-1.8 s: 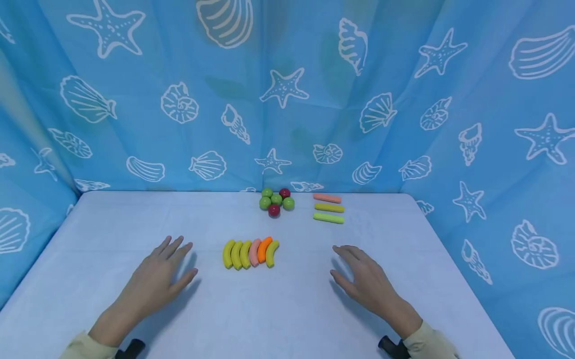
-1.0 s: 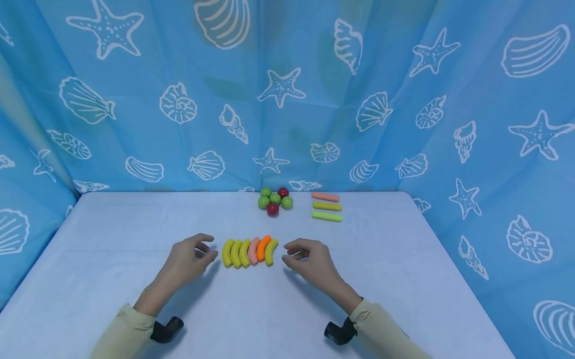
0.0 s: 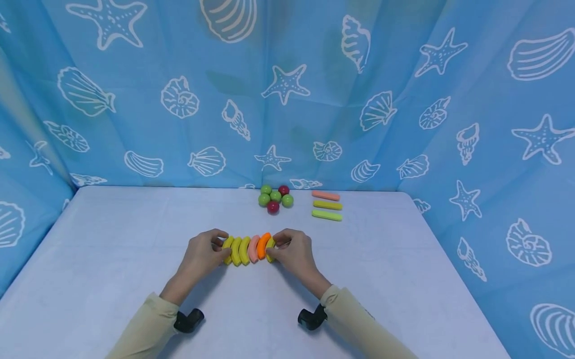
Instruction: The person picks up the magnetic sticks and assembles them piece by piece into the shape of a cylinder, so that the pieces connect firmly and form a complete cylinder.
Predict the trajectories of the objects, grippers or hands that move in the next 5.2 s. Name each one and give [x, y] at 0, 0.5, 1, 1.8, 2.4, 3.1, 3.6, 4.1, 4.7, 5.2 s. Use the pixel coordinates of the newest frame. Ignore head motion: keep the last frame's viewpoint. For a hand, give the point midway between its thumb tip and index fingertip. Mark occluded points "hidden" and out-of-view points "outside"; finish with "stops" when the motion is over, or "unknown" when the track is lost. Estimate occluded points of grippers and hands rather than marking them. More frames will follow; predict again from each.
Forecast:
green magnetic ball: [287, 200] [287, 200] [287, 200] [287, 200] [287, 200] [287, 200] [288, 200] [289, 200] [292, 208] [292, 216]
right hand: [274, 241] [273, 239] [273, 234] [285, 223] [294, 205] [290, 197] [289, 197] [290, 199] [292, 205] [293, 212]

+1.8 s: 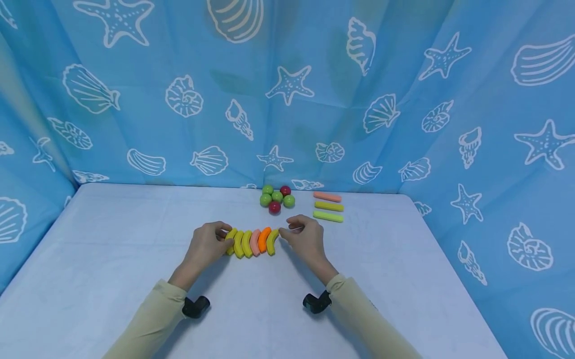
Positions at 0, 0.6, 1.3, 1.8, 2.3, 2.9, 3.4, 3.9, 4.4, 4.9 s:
yellow curved magnetic stick: [229, 240] [229, 241] [229, 241] [229, 241] [229, 240] [228, 240] [226, 239] [224, 242] [224, 245] [227, 254]
green magnetic ball: [289, 201] [289, 201] [289, 200] [290, 201] [291, 201] [293, 209] [294, 217] [294, 229] [295, 243] [287, 263]
left hand: [239, 233] [239, 233] [239, 234] [239, 233] [238, 233] [238, 234] [237, 233] [235, 235] [233, 237] [236, 246]
right hand: [287, 223] [295, 206] [292, 197] [291, 197] [292, 199] [294, 206] [294, 213] [295, 225] [296, 240] [289, 258]

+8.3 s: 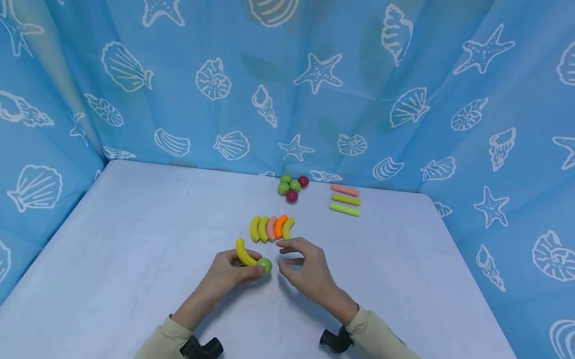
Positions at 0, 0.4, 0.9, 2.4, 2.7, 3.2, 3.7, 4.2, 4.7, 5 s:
yellow curved magnetic stick: [243, 254] [243, 254] [244, 256] [244, 256] [246, 256] [250, 255] [254, 257] [259, 258] stops
yellow curved magnetic stick: [287, 228] [287, 228] [287, 229] [298, 223] [307, 222] [310, 234] [306, 243] [301, 251] [299, 256] [301, 256]
green magnetic ball: [264, 266] [264, 267] [265, 269] [265, 268] [267, 268] [270, 268] [275, 270] [279, 271] stops
left hand: [270, 259] [270, 261] [270, 262] [269, 262] [271, 261] [276, 262] [280, 264] [284, 264] stops
right hand: [282, 249] [298, 225] [292, 220] [300, 221] [305, 218] [309, 226] [307, 235] [303, 241] [302, 245] [304, 247]

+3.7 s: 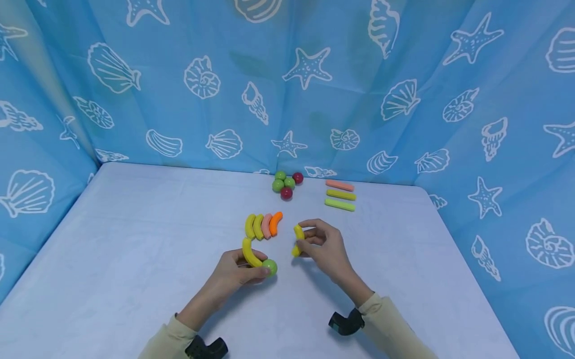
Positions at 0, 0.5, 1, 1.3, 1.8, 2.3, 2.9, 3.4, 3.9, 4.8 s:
yellow curved magnetic stick: [249, 255] [253, 256] [254, 255] [253, 255] [253, 255] [259, 248] [267, 247] [272, 252] [277, 252] [278, 252]
yellow curved magnetic stick: [300, 239] [295, 248] [293, 253] [295, 253] [294, 258] [295, 269] [290, 282] [285, 292] stops
right hand: [301, 232] [297, 238] [296, 242] [298, 244] [298, 250] [296, 262] [291, 277] [283, 287] [283, 285] [308, 259]

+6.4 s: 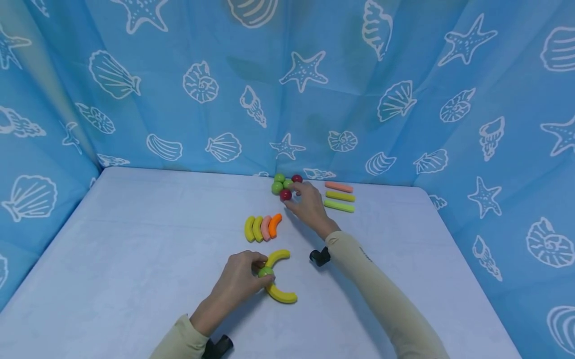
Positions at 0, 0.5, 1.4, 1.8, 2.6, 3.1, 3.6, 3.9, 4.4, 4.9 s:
red magnetic ball: [286, 195] [286, 195] [297, 206] [300, 210] [307, 234] [308, 246] [304, 255] [299, 258] [298, 255] [295, 253]
right hand: [290, 195] [286, 195] [297, 205] [300, 210] [307, 232] [308, 245] [304, 253] [300, 256] [299, 254] [297, 251]

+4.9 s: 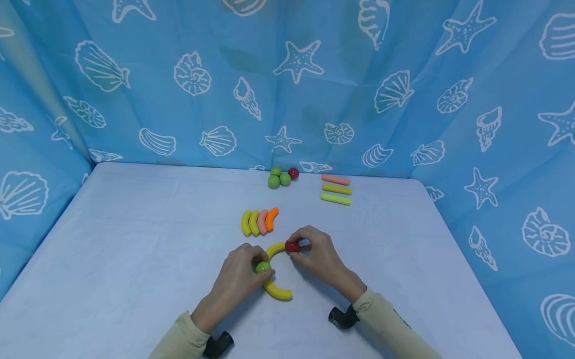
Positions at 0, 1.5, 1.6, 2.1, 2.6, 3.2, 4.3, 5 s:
right hand: [294, 245] [292, 242] [294, 238] [307, 213] [307, 197] [301, 186] [297, 174] [295, 175]

